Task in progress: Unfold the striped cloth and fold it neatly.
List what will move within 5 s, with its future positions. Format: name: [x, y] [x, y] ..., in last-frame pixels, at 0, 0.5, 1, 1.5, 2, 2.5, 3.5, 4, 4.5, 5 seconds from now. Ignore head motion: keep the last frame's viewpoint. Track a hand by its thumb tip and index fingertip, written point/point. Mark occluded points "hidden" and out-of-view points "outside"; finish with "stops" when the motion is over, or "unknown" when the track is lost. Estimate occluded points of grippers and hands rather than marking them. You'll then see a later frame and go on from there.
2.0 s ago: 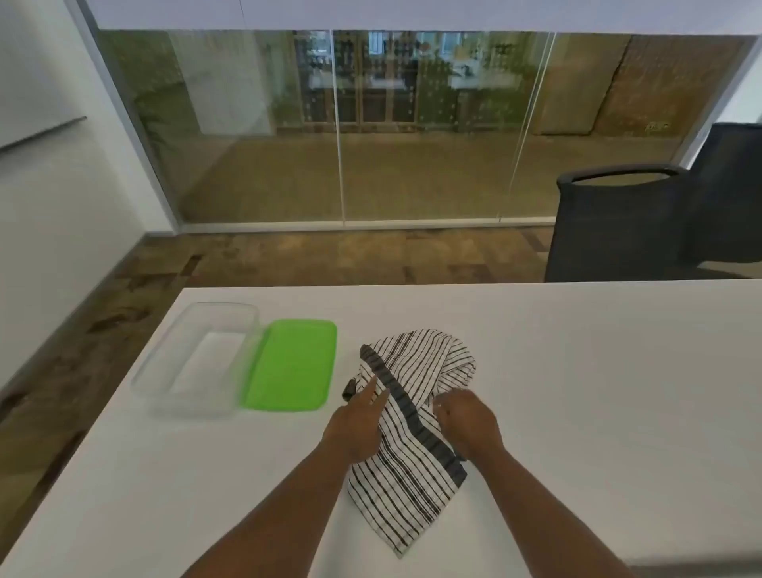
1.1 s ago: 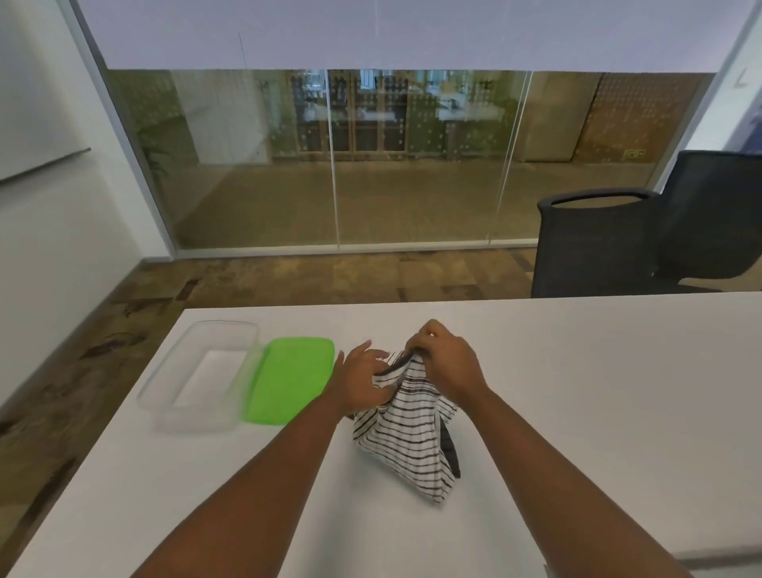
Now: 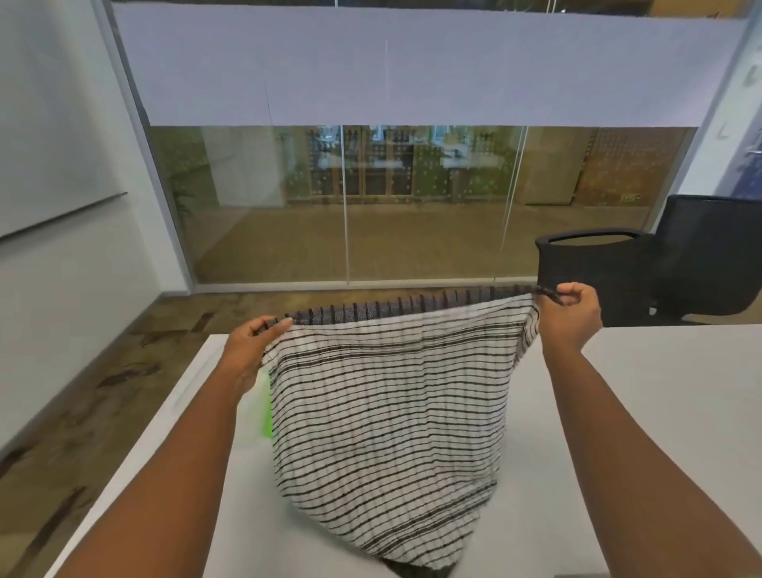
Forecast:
black and white striped cloth: [393, 423] [390, 421] [388, 441] [395, 434] [395, 433] [373, 408] [376, 333] [390, 392] [407, 312] [404, 353]
left hand: [292, 326]/[288, 323] [270, 317]/[263, 319] [346, 302]/[349, 304] [384, 277]/[400, 282] [397, 268]/[410, 286] [357, 222]/[364, 249] [283, 182]/[300, 204] [327, 232]/[319, 248] [340, 221]/[351, 237] [345, 218]/[354, 227]
right hand: [541, 294]/[559, 287] [520, 306]/[527, 302] [450, 307]/[442, 303] [394, 282]/[398, 285] [390, 279]/[396, 287] [396, 313]/[407, 324] [468, 201]/[468, 194] [482, 245]/[478, 238] [493, 231]/[481, 228] [489, 235]/[483, 231]

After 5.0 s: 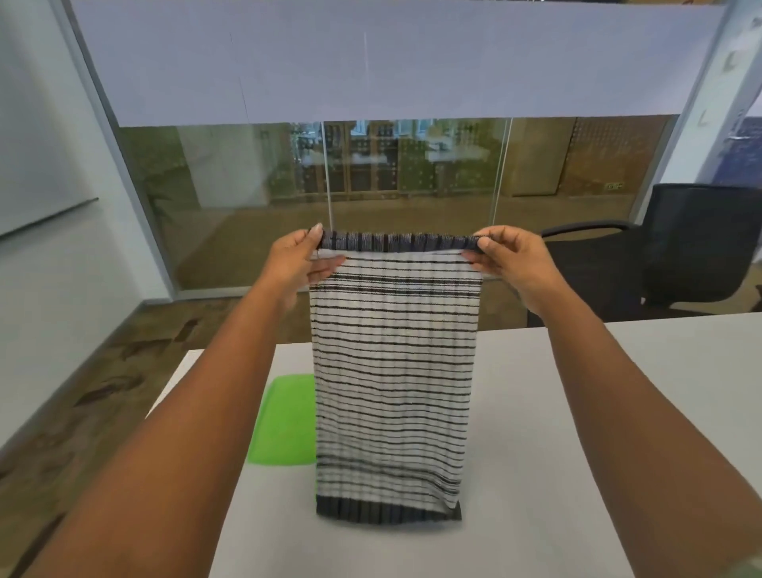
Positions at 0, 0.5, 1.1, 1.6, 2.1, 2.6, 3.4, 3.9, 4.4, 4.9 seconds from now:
black and white striped cloth: [393, 375] [404, 303] [404, 480] [406, 467] [404, 460] [406, 462] [409, 479] [409, 476] [405, 484] [404, 481]
left hand: [322, 229]/[333, 238] [335, 235]/[348, 247] [348, 533]/[346, 552] [347, 437]/[347, 447] [356, 432]/[355, 437] [379, 459]/[357, 441] [379, 494]/[349, 440] [379, 495]/[352, 443] [375, 486]/[350, 445] [358, 449]/[355, 455]
right hand: [480, 242]/[474, 239] [500, 247]/[494, 242] [487, 516]/[480, 518] [469, 445]/[470, 447] [467, 419]/[460, 425] [455, 410]/[450, 409] [473, 409]/[463, 408] [482, 398]/[463, 399] [449, 414]/[444, 408] [432, 420]/[443, 431]

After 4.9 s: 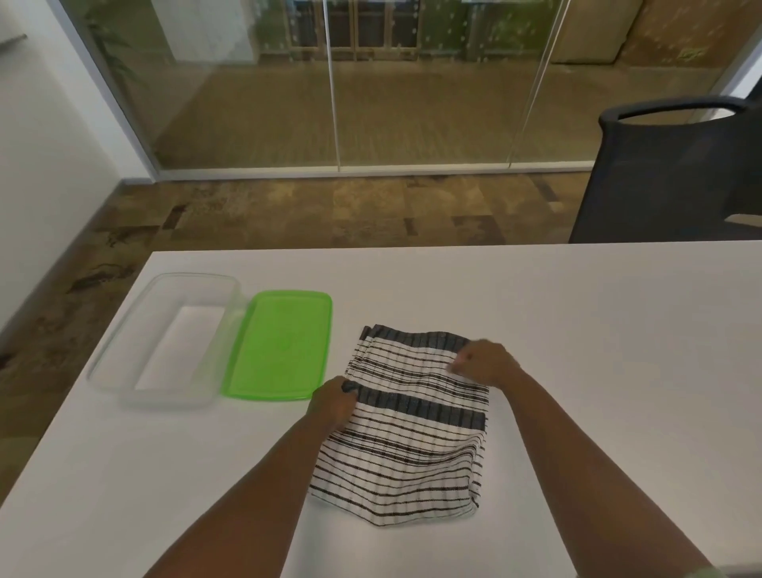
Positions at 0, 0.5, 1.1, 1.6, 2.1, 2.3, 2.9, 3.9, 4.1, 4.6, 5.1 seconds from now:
black and white striped cloth: [407, 425] [406, 418] [415, 406] [416, 398] [431, 441] [431, 444] [432, 450] [422, 357] [426, 426] [426, 415] [423, 417]
left hand: [355, 389]/[351, 393] [364, 333]/[371, 336] [363, 369]/[354, 366] [358, 371]/[353, 335] [387, 450]/[392, 402] [366, 413]/[372, 382] [391, 431]/[372, 435] [364, 344]/[359, 355] [367, 434]/[354, 438] [361, 391]/[359, 388] [355, 393]/[354, 391]
right hand: [447, 362]/[460, 376] [462, 386]/[465, 390] [470, 342]/[468, 335] [468, 354]/[492, 331] [467, 407]/[497, 396] [472, 416]/[495, 403] [471, 417]/[482, 420] [494, 379]/[489, 369] [507, 452]/[509, 449] [488, 410]/[493, 424] [485, 408]/[490, 387]

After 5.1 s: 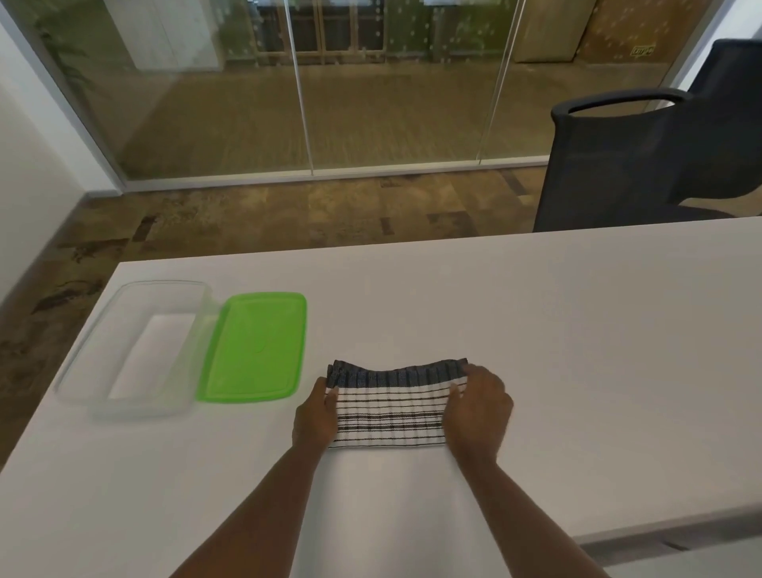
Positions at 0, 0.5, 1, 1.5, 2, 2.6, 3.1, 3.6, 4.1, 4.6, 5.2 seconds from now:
black and white striped cloth: [398, 405] [396, 408] [403, 410] [386, 403] [357, 398] [347, 407] [357, 406] [357, 409] [366, 413] [369, 394] [344, 362]
left hand: [331, 387]/[331, 386] [332, 388]/[328, 396] [361, 382]/[360, 385] [345, 364]/[373, 386] [346, 369]/[367, 383] [328, 390]/[354, 390] [332, 391]/[352, 381] [328, 390]/[317, 374] [326, 415]/[337, 383] [332, 388]/[326, 401] [342, 364]/[351, 349]
right hand: [456, 391]/[460, 372] [413, 405]/[433, 365] [439, 405]/[472, 407] [409, 370]/[423, 344] [320, 433]/[331, 376] [337, 460]/[353, 367] [379, 403]/[371, 365] [391, 425]/[362, 379] [374, 392]/[390, 383] [376, 400]/[370, 385] [351, 399]/[335, 359]

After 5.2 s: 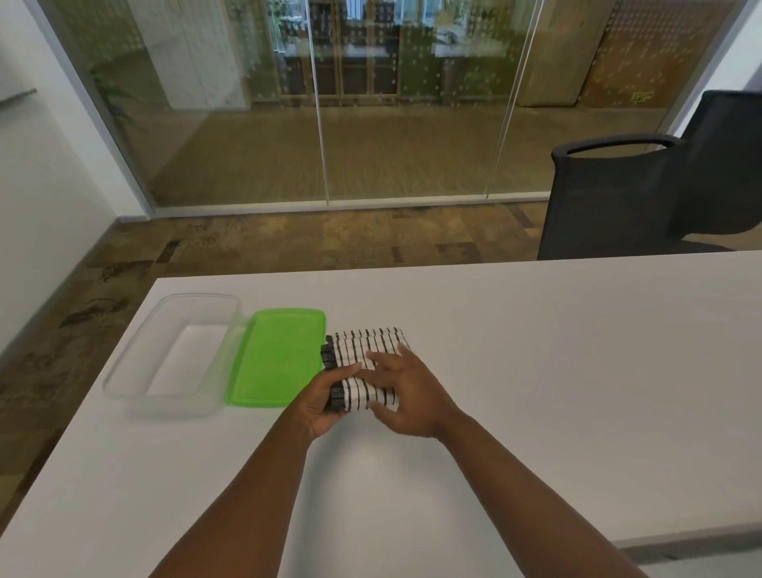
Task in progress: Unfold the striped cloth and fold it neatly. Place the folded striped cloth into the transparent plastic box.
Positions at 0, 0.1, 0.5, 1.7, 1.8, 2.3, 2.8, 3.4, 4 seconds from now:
black and white striped cloth: [363, 367] [365, 363] [364, 379] [376, 366] [378, 366] [423, 329] [439, 324] [398, 379] [389, 393]
transparent plastic box: [175, 353] [175, 353] [175, 353] [173, 355] [170, 351] [281, 317] [384, 375] [398, 388] [394, 387]
left hand: [361, 369]/[369, 356] [354, 372]/[362, 354] [354, 372]/[359, 366] [166, 401]/[188, 390] [180, 397]/[193, 387] [301, 380]/[298, 378] [398, 424]/[404, 423] [353, 384]/[348, 371] [349, 387]/[346, 374]
right hand: [369, 400]/[355, 364] [387, 355]/[393, 328] [380, 373]/[376, 373] [397, 359]/[393, 356] [398, 359]/[396, 356] [444, 329]/[448, 321] [460, 321]/[462, 314] [413, 366]/[419, 357] [422, 377]/[415, 346]

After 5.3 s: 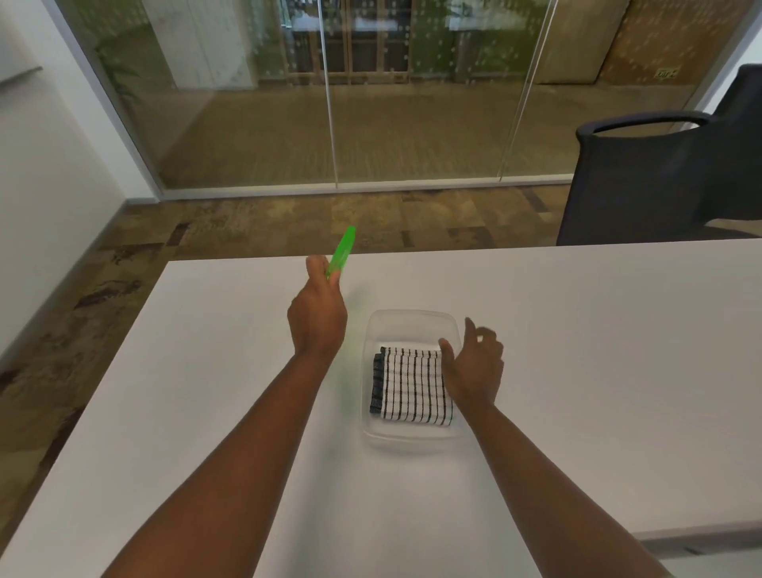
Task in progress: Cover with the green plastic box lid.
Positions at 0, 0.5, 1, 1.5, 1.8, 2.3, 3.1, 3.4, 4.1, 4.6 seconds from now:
green plastic lid: [338, 257] [386, 280] [406, 294] [410, 354] [413, 373] [410, 375] [412, 384] [409, 387] [416, 377] [413, 377]
left hand: [331, 267]/[320, 265] [400, 202]/[394, 197] [359, 266]/[336, 246] [365, 316]/[352, 297] [367, 338]/[360, 319] [369, 341]/[362, 325] [367, 323]/[366, 344] [358, 330]/[359, 349] [371, 343]/[357, 365] [370, 351]/[357, 376]
right hand: [445, 337]/[471, 317] [438, 266]/[436, 251] [458, 280]/[450, 279] [440, 331]/[459, 318] [437, 354]/[455, 341] [439, 359]/[463, 347] [443, 345]/[463, 349] [437, 347]/[458, 352] [458, 339]/[464, 366] [453, 360]/[469, 379]

